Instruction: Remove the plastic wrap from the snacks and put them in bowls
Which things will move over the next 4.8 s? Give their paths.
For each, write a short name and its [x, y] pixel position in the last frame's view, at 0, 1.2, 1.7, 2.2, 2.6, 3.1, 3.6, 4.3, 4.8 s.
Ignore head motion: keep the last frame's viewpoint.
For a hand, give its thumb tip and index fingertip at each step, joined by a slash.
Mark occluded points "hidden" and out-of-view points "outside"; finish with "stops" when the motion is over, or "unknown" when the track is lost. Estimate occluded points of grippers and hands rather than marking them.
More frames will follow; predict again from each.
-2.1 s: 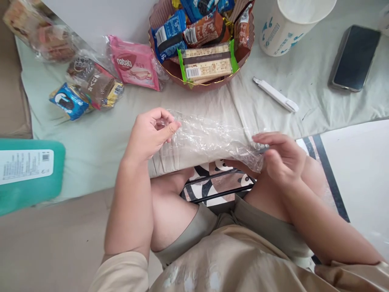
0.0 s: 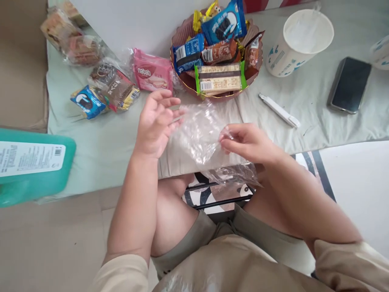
clear plastic wrap: [204, 142] [232, 133] [250, 118] [283, 102] [315, 51] [329, 60] outside outside [355, 1]
left hand: [177, 112]/[172, 100] [216, 115]/[212, 121] [244, 118]/[237, 117] [248, 89]/[235, 112] [280, 51]/[300, 32] [325, 39]/outside [313, 10]/outside [296, 37]/[305, 41] outside
right hand: [218, 143]/[222, 145] [262, 109]/[252, 95] [262, 117]/[259, 115] [307, 77]/[279, 104] [327, 75]/[328, 71] [321, 56]/[316, 57] [342, 49]/[351, 41] [332, 51]/[329, 54] [339, 52]/[340, 52]

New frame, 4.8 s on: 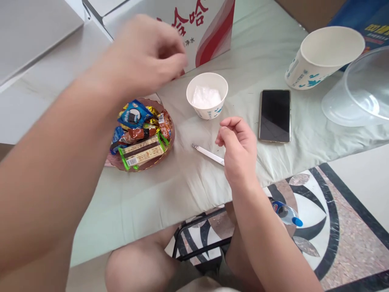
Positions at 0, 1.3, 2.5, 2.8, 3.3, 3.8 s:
white paper bowl with blue print: [207, 96] [269, 72] outside outside outside outside
brown scalloped bowl of snacks: [140, 135] [175, 108] [271, 26] [272, 21] [277, 11] [263, 18]
left hand: [174, 66]/[180, 74] [188, 144]/[186, 142] [268, 70]/[261, 72] [273, 64]/[266, 66] [279, 54]/[271, 56] [276, 56]/[274, 54]
right hand: [219, 128]/[220, 127] [272, 95]/[266, 85] outside outside outside outside

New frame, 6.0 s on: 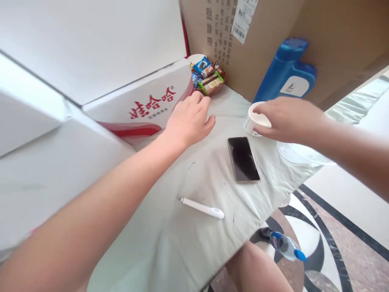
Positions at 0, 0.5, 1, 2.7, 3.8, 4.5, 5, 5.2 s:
white paper bowl with blue print: [258, 119] [267, 119] hidden [106, 223] stops
clear plastic bowl: [301, 152] [312, 141] hidden [157, 185] stops
pink Nabati wafer pack: [66, 237] [66, 237] [66, 237] hidden outside outside outside outside
pink Nabati wafer pack: hidden hidden hidden hidden [120, 262] outside stops
clear plastic wrap: [73, 236] [73, 236] [73, 236] hidden [128, 274] [113, 283] [113, 291] outside
left hand: [208, 116]/[208, 107] [137, 270]/[139, 243] [92, 289]/[93, 277] unknown
right hand: [254, 125]/[253, 116] [265, 143]/[276, 128] unknown

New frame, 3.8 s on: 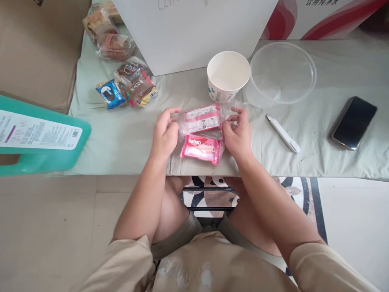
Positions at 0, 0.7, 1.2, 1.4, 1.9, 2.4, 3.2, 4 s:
pink Nabati wafer pack: [201, 148] [202, 154] [237, 131] [209, 129] [207, 123] [199, 126] [206, 139] [207, 140]
pink Nabati wafer pack: [202, 119] [198, 124] [198, 124] [198, 124] [198, 124] [198, 124] [209, 126] hidden
clear plastic wrap: [204, 130] [195, 127] [197, 129] [197, 141] [193, 134] [200, 141] [222, 149] [219, 154]
right hand: [224, 122]/[228, 110] [204, 162]/[206, 145] [233, 135]/[237, 128] [212, 135]/[212, 125] [208, 127]/[211, 102] [212, 117]/[223, 91] [228, 120]/[234, 99] [227, 131]/[225, 119]

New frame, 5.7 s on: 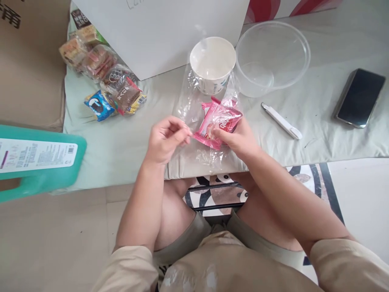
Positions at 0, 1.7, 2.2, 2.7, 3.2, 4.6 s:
pink Nabati wafer pack: hidden [224, 111] [214, 125] [208, 137] [214, 148] [182, 112]
pink Nabati wafer pack: hidden [213, 109] [206, 120] hidden hidden hidden
clear plastic wrap: [205, 109] [220, 107] [210, 114] [204, 125] [214, 144] [181, 110]
white utility knife: [282, 121] [282, 121] [282, 121] [282, 121] [282, 121] [273, 117]
left hand: [192, 130]/[186, 131] [217, 149]/[218, 127] [211, 135]/[192, 111] [213, 140]/[204, 120] [218, 150]/[205, 109] [186, 119]/[178, 114]

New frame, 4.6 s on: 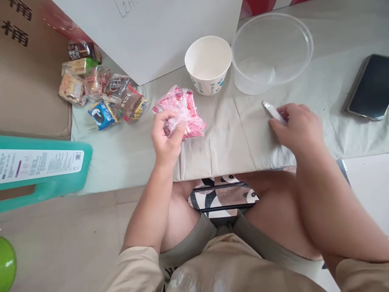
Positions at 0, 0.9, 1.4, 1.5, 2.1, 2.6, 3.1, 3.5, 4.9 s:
pink Nabati wafer pack: [181, 115] [206, 118] [181, 108] [176, 107] [215, 133] [209, 130] [214, 139] [210, 138] [275, 58]
pink Nabati wafer pack: hidden hidden hidden hidden [196, 136] [196, 136] [196, 136] [196, 140] [256, 67]
clear plastic wrap: [179, 114] [204, 119] [180, 112] [174, 111] [212, 133] [180, 132] [186, 140] [195, 153] [210, 143]
white utility knife: [277, 115] [227, 140] [215, 147] [216, 147] [258, 108] [265, 109] stops
left hand: [184, 122]/[177, 118] [213, 134]/[207, 131] [181, 116]/[172, 119] [174, 114]/[166, 116] [196, 136]/[179, 119] [164, 121]/[153, 112] [150, 110]/[146, 111] [182, 140]/[181, 141] [166, 126]/[166, 133]
right hand: [271, 123]/[273, 116] [219, 135]/[222, 149] [208, 151]/[216, 158] [212, 150]/[220, 158] [255, 113]/[254, 99] [214, 150]/[205, 147] [217, 175]/[202, 175] [214, 146]/[210, 141] [273, 43]/outside

